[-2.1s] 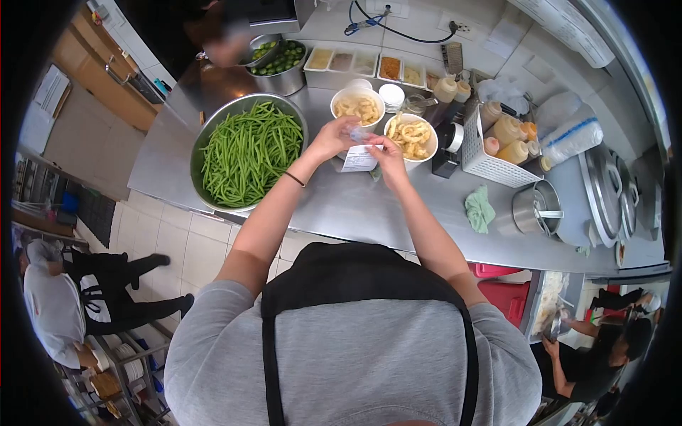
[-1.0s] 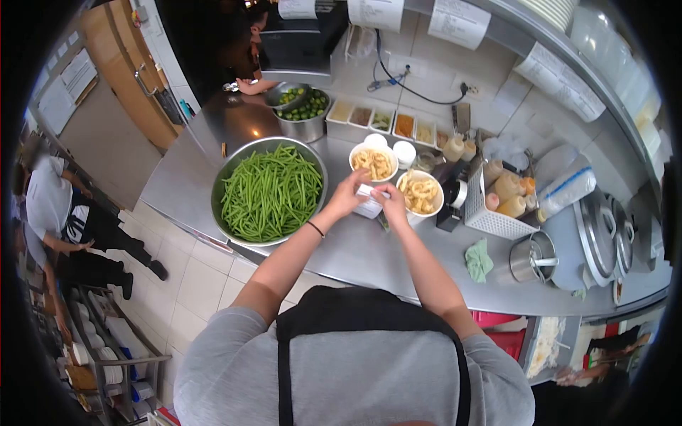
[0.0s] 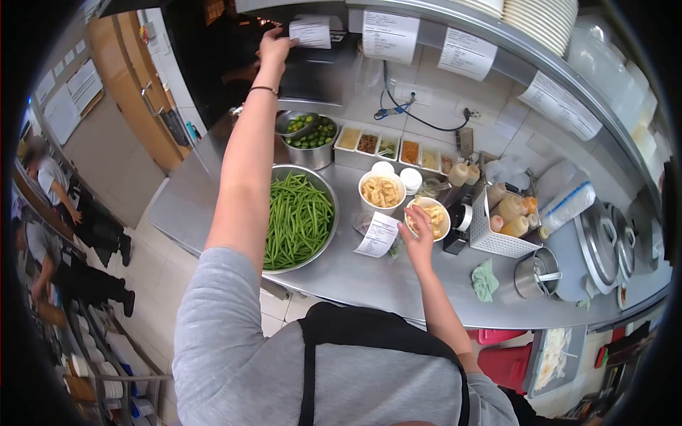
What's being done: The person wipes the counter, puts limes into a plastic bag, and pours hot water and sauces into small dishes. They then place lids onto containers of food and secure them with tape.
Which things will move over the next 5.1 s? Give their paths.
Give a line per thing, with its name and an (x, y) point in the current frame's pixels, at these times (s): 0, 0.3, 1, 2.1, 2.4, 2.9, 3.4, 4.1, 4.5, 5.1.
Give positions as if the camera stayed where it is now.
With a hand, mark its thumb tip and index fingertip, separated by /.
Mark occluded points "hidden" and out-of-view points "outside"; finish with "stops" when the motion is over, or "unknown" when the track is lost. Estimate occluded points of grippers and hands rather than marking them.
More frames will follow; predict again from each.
white order ticket: (310, 33) (321, 72) (374, 223) (469, 257) (465, 263) (462, 290) (508, 423) hidden hidden hidden
white order ticket: hidden hidden (396, 265) (470, 233) (462, 242) (492, 343) outside hidden hidden hidden
left hand: (296, 36)/(280, 25) (304, 83)/(293, 67) (363, 212)/(380, 209) (477, 270)/(478, 254) (465, 263)/(471, 257) (452, 266)/(458, 261) (526, 414)/(540, 402) unknown
right hand: (399, 224)/(407, 205) (409, 220)/(421, 200) (406, 258)/(398, 246) (549, 219)/(549, 204) (479, 273)/(491, 247) (449, 306)/(461, 291) outside/(513, 425) unknown

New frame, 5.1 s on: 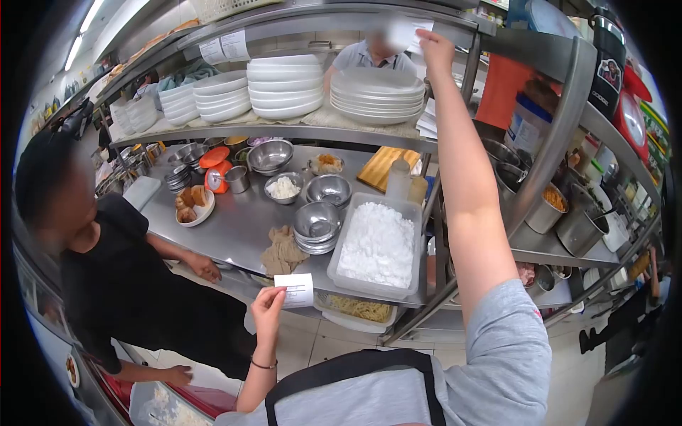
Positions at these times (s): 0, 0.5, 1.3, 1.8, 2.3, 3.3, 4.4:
white order ticket: (293, 290) (363, 296) hidden hidden hidden hidden hidden
white order ticket: (411, 34) (429, 39) hidden hidden hidden hidden hidden
left hand: (284, 291)/(285, 286) (357, 298)/(363, 287) unknown
right hand: (419, 39)/(417, 28) (405, 231)/(404, 216) unknown

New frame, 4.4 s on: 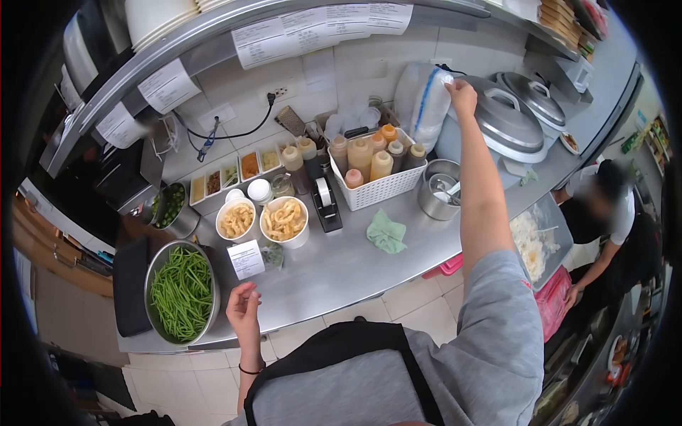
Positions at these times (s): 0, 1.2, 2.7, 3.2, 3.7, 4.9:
clear plastic bag with blue strip: (440, 83) (457, 47) (190, 255) (144, 270) (142, 285) (145, 277)
left hand: (255, 290)/(251, 282) (334, 242)/(334, 236) (181, 271)/(174, 268) (138, 287)/(137, 280) (137, 298)/(136, 294) (138, 289)/(137, 283)
right hand: (451, 81)/(456, 80) (448, 54)/(448, 52) (197, 243)/(191, 234) (154, 260)/(147, 262) (152, 190)/(154, 183) (150, 218)/(147, 219)

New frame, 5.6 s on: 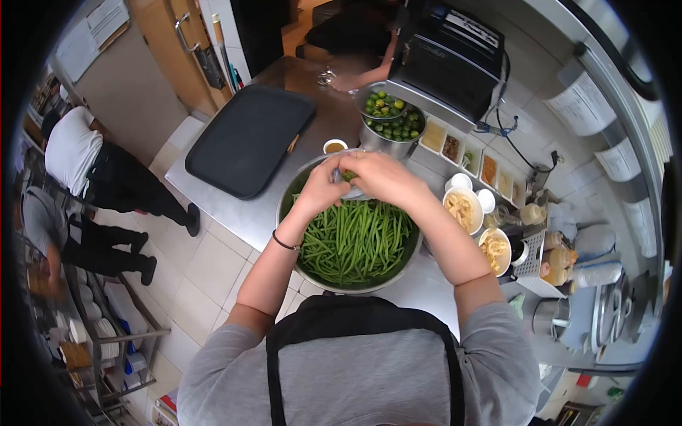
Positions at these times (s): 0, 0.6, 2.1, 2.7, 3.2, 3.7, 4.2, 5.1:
clear plastic bag with blue strip: (352, 186) (408, 217) (440, 263) (424, 274) (448, 269) (447, 261) (453, 266) (455, 266)
handful of small green limes: (348, 175) (407, 247) hidden hidden hidden hidden hidden (462, 284)
left hand: (341, 180)/(347, 155) (453, 242)/(462, 199) (436, 305)/(433, 295) (438, 295)/(438, 290) (463, 279)/(466, 272) (487, 275)/(480, 270) (480, 290)/(488, 284) (485, 284)/(485, 278)
right hand: (355, 178)/(350, 165) (456, 235)/(462, 228) (526, 311)/(532, 302) (457, 300)/(458, 291) (510, 319)/(510, 315) (472, 296)/(471, 292) (507, 303)/(513, 292) (494, 294)/(495, 291)

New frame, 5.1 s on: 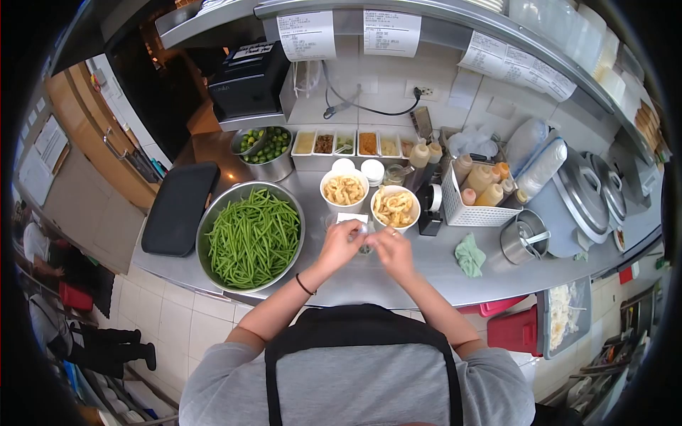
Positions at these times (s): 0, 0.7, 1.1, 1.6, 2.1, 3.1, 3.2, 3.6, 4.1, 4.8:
steel bowl of green beans: (252, 239) (252, 239) (252, 239) (252, 239) (252, 239) (248, 240) (254, 243) (267, 244) (258, 239) (264, 237)
clear plastic bag with blue strip: (365, 239) (349, 234) (356, 241) (385, 237) (355, 217) (318, 172) stops
handful of small green limes: (365, 248) (344, 247) hidden hidden hidden (313, 176) stops
left hand: (364, 233)/(361, 228) (354, 227)/(354, 219) (361, 229)/(360, 222) (394, 232)/(398, 233) (340, 248)/(343, 243) (199, 245)/(203, 243) (204, 252)/(208, 252) (213, 251)/(218, 250) (220, 215)/(218, 213) (215, 211)/(213, 209)
right hand: (375, 237)/(373, 233) (360, 235)/(360, 225) (372, 231)/(372, 221) (398, 214)/(398, 210) (355, 190)/(357, 187) (299, 228)/(294, 222) (306, 229)/(301, 223) (321, 231)/(315, 225) (287, 237)/(286, 227) (371, 283)/(372, 281)

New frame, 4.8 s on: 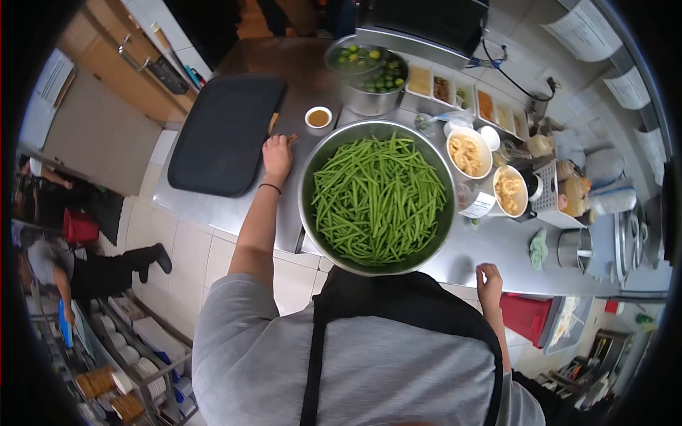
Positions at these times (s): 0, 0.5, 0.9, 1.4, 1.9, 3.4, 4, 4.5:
small white sauce dish: (458, 127) (458, 127) (458, 127) (458, 127) (458, 127) (458, 122) (463, 123) (485, 130)
small brown clothespin: (292, 138) (298, 129) (299, 125) (278, 126) (286, 125) hidden hidden hidden
dark sauce squeeze bottle: (595, 223) (595, 223) (595, 223) (595, 223) (595, 223) (595, 223) (589, 206) (588, 216)
left hand: (287, 141)/(284, 136) (293, 133)/(289, 128) (295, 127)/(288, 123) (278, 129)/(272, 125) (281, 131)/(278, 124) (484, 132)/(479, 125) (483, 118)/(480, 116) (501, 127)/(497, 126)
right hand: (480, 267)/(480, 265) (485, 270)/(486, 261) (485, 271)/(486, 261) (486, 270)/(486, 261) (484, 272)/(485, 261) (573, 250)/(576, 246) (591, 209)/(596, 197) (586, 218)/(594, 209)

